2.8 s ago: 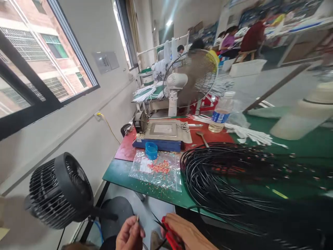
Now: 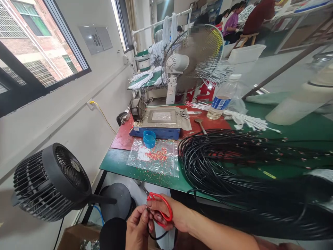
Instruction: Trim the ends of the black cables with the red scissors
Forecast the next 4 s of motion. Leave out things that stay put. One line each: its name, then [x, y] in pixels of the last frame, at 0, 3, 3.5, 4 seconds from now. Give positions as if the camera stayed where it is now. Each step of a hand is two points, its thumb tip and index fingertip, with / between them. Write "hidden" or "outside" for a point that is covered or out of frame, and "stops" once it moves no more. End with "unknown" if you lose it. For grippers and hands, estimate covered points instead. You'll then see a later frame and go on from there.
red-handled scissors: [155, 203] [159, 200] [154, 222] [157, 128]
single black cable: [156, 237] [156, 234] [151, 235] [163, 163]
right hand: [147, 203]/[153, 215] [147, 200]/[155, 207] [152, 220]/[151, 224] [151, 129]/[154, 133]

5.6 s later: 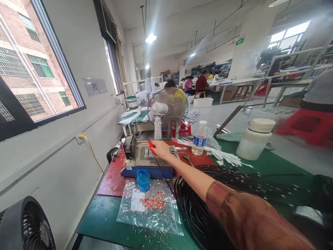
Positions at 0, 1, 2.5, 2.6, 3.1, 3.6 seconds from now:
red-handled scissors: [151, 146] [150, 146] [150, 146] [150, 146] [147, 149] [152, 155]
single black cable: [166, 182] [164, 183] [165, 185] [165, 184] [161, 188] [163, 196]
left hand: [104, 230]/[108, 224] [114, 191]/[116, 187] [119, 166]/[120, 164] [118, 160]/[120, 159] [117, 158]/[123, 158] [121, 159]/[124, 155]
right hand: [149, 146]/[152, 149] [147, 148]/[151, 150] [149, 148]/[152, 152] [149, 148]/[151, 151] [148, 152]/[149, 153] [148, 157]/[151, 160]

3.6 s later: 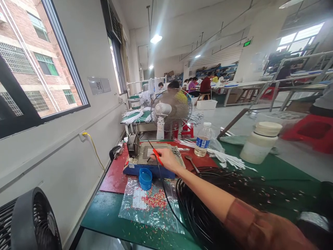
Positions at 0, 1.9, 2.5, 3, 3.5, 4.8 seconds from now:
red-handled scissors: [156, 153] outside outside outside outside outside
left hand: [124, 157]/[127, 153] outside unknown
right hand: [151, 155]/[154, 158] outside outside outside outside outside

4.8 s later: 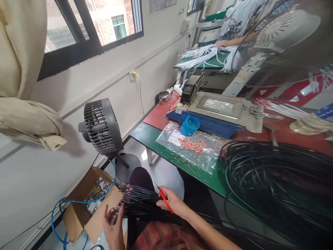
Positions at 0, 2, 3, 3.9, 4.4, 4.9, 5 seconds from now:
red-handled scissors: [164, 198] [190, 199] [191, 195] [190, 184] [187, 186] stops
bunch of black cables: [143, 201] [158, 183] [162, 184] stops
left hand: [123, 209]/[111, 203] [160, 167]/[159, 167] [175, 178]/[171, 179] unknown
right hand: [157, 204]/[161, 197] [182, 200]/[183, 203] [183, 195]/[198, 204] [180, 181]/[184, 192] [178, 182]/[180, 192] [181, 180]/[177, 191] [182, 180]/[177, 191]

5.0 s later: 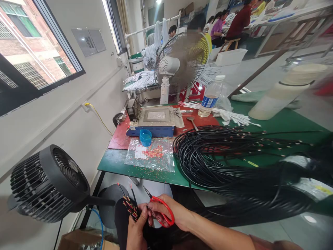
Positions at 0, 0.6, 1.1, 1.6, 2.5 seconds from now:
left hand: [147, 206]/[151, 214] [150, 212]/[152, 218] [147, 209]/[148, 211] [147, 209]/[148, 211] [147, 208]/[146, 205]

